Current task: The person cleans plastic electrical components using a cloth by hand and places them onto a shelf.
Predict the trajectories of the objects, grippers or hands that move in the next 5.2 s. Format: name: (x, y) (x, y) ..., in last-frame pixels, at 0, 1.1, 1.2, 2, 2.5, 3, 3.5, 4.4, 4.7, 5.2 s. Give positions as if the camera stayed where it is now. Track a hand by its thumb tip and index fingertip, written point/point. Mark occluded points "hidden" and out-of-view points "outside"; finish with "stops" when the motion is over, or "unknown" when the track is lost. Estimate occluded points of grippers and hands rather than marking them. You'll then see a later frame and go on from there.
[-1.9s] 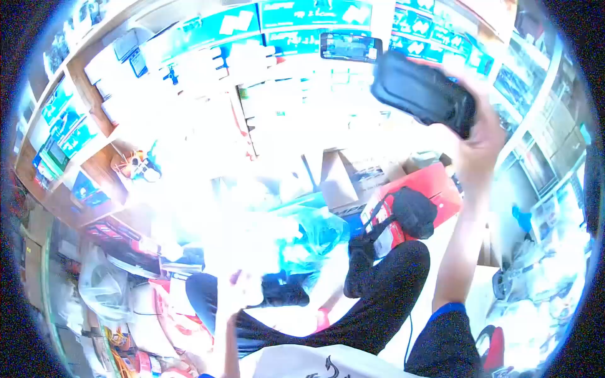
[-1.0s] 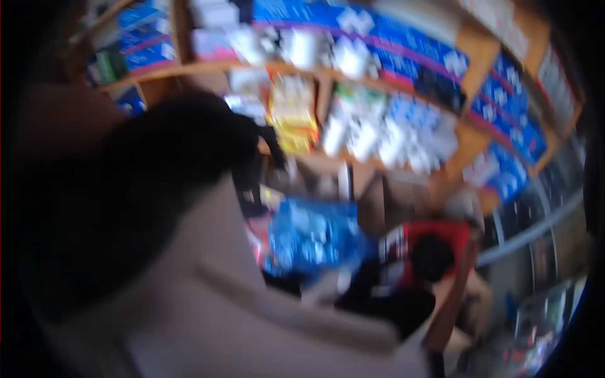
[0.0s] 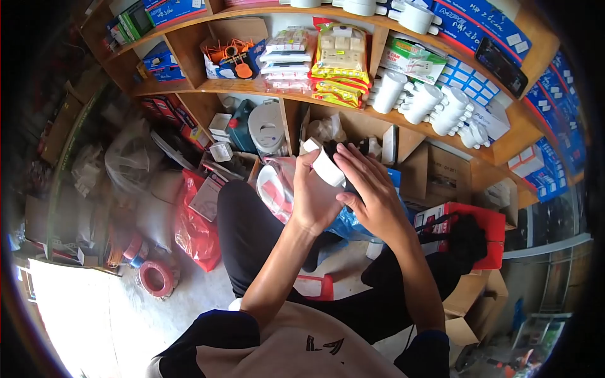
black cloth: (338, 161) (376, 174) (385, 173) (371, 169) (376, 166) (357, 160) (362, 157) (395, 163) (401, 171) (410, 175)
white round plastic junction box: (326, 165) (328, 142) (350, 150) (373, 169) (361, 158) (349, 148) (348, 141) (372, 174) (376, 173) (385, 160)
left hand: (311, 149)/(342, 144) (322, 139)/(342, 142) (338, 150)/(359, 148) (369, 160)/(378, 143) (362, 162)/(365, 151) (341, 145)/(368, 142) (336, 139)/(363, 135) (373, 128)/(400, 129) (371, 130)/(408, 133) (359, 136)/(395, 135)
right hand: (344, 189)/(341, 154) (422, 152)/(404, 164) (411, 159)/(403, 155) (382, 172)/(389, 144) (390, 173)/(397, 139) (362, 188)/(368, 153) (364, 189)/(365, 167) (361, 195)/(404, 141) (355, 202)/(417, 152) (382, 188)/(399, 161)

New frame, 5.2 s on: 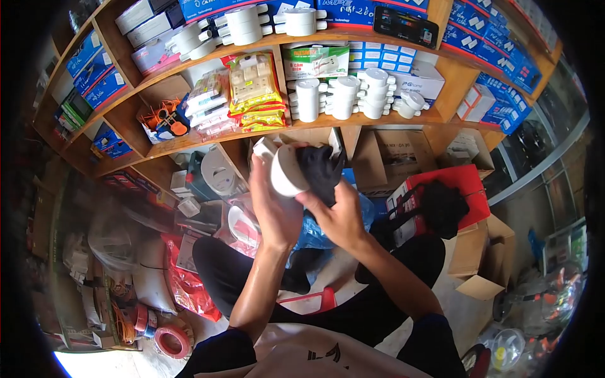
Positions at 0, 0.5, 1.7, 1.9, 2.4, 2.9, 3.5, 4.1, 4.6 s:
black cloth: (321, 172) (323, 192) (278, 196) (267, 200) (239, 217) (312, 184) (300, 204) (280, 232) (365, 158)
white round plastic junction box: (285, 170) (280, 193) (271, 223) (265, 202) (255, 165) (260, 196) (149, 107) (158, 65) (159, 71)
left hand: (253, 159)/(288, 144) (233, 169)/(277, 166) (246, 155)/(281, 179) (220, 152)/(263, 178) (235, 154)/(256, 161) (222, 188)/(272, 162) (159, 102)/(156, 107) (162, 69)/(159, 60) (293, 208)/(298, 209)
right hand: (296, 195)/(308, 163) (305, 195)/(304, 186) (293, 218)/(283, 180) (285, 231)/(270, 197) (255, 234)/(242, 204) (308, 194)/(299, 181) (298, 219)/(302, 202) (298, 243)/(286, 215) (361, 164)/(372, 159)

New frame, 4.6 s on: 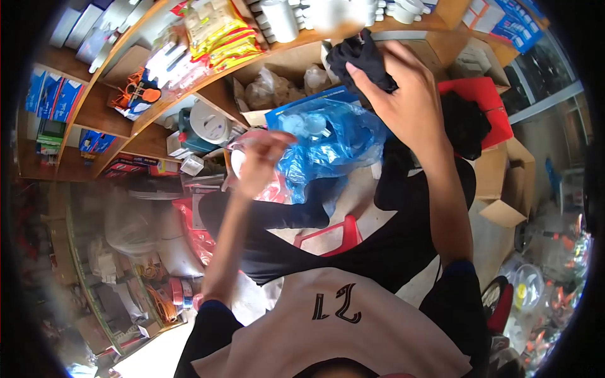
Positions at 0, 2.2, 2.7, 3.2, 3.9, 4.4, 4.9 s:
black cloth: (359, 64) (341, 95) (337, 114) (322, 112) (335, 105) (324, 114) (320, 85)
white round plastic junction box: hidden (276, 104) (291, 110) (279, 116) (293, 118) (291, 121) (306, 111)
left hand: (283, 143)/(290, 142) (253, 78)/(280, 88) (311, 101)/(309, 105) (280, 95)/(295, 107) (293, 93)/(313, 100) (310, 108)/(315, 115) (306, 137)/(305, 112)
right hand: (354, 72)/(370, 65) (335, 116)/(350, 49) (331, 107)/(322, 80) (326, 108)/(310, 82) (325, 99)/(328, 68) (318, 85)/(318, 78) (323, 76)/(317, 66)

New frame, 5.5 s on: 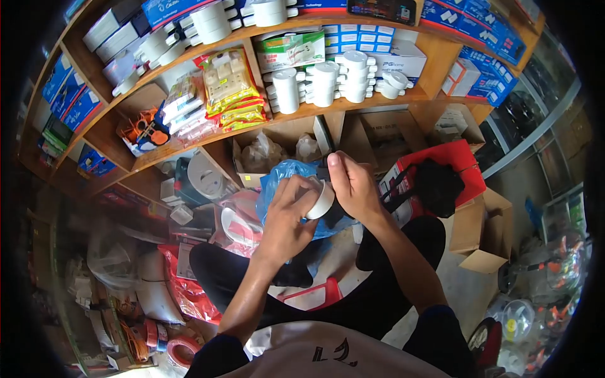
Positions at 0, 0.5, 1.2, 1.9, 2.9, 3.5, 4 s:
black cloth: (333, 194) (321, 204) (333, 188) (290, 195) (301, 210) (324, 194) (333, 183)
white round plastic junction box: (319, 198) (306, 202) (276, 199) (274, 202) (286, 182) (307, 166) (319, 164)
left hand: (313, 218)/(319, 199) (301, 215)/(307, 199) (256, 195)/(277, 178) (269, 186)/(289, 180) (300, 175)/(297, 178) (300, 159)/(305, 171) (323, 160)/(311, 164)
right hand: (330, 157)/(332, 169) (323, 157)/(321, 174) (369, 135)/(337, 147) (290, 200)/(290, 183) (300, 195)/(306, 182) (318, 174)/(321, 180) (331, 170)/(328, 173)

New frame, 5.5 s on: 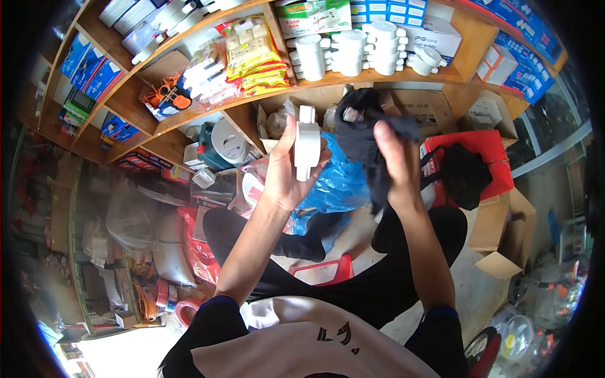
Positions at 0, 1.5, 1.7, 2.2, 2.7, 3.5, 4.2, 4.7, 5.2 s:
black cloth: (369, 137) (353, 128) hidden hidden hidden (314, 118) (282, 115) (286, 117) (276, 128)
white round plastic junction box: (306, 144) (330, 147) hidden hidden hidden (294, 148) (281, 137) (272, 120) (265, 111)
left hand: (285, 116)/(313, 123) (198, 91)/(285, 18) (61, 170)/outside (39, 234)/(42, 119) (30, 233)/(31, 138) (296, 116)/(310, 123) (260, 101)/(287, 111) (259, 95)/(281, 105) (250, 94)/(271, 94)
right hand: (375, 120)/(366, 116) (334, 145)/(355, 104) (321, 160)/(332, 118) (299, 167)/(304, 129) (283, 144)/(297, 113) (298, 129)/(313, 102) (285, 129)/(284, 101) (284, 128)/(289, 108) (276, 135)/(280, 114)

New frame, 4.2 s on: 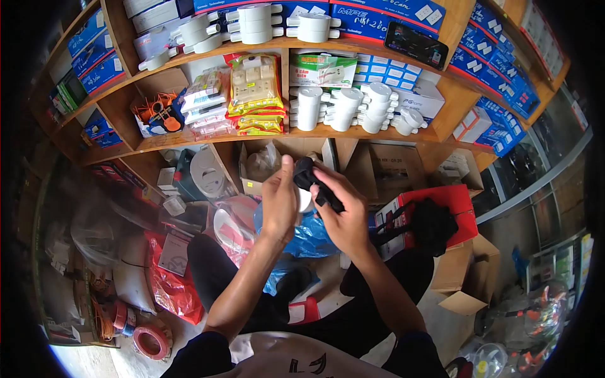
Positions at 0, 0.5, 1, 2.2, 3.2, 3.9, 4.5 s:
black cloth: (314, 181) (315, 183) (306, 191) (339, 203) (355, 189) (326, 192) (327, 185)
white round plastic junction box: (302, 197) (294, 179) (287, 169) (305, 172) (320, 213) (304, 189) (303, 186)
left hand: (287, 160)/(309, 173) (285, 153)/(304, 167) (275, 149)/(295, 153) (277, 144)/(316, 156) (326, 189)/(331, 193) (295, 161)/(305, 171) (295, 159)/(303, 167)
right hand: (315, 194)/(318, 169) (313, 192)/(318, 174) (305, 198)/(310, 179) (318, 197)/(327, 197) (350, 188)/(353, 170) (319, 209)/(323, 178) (322, 204)/(327, 173)

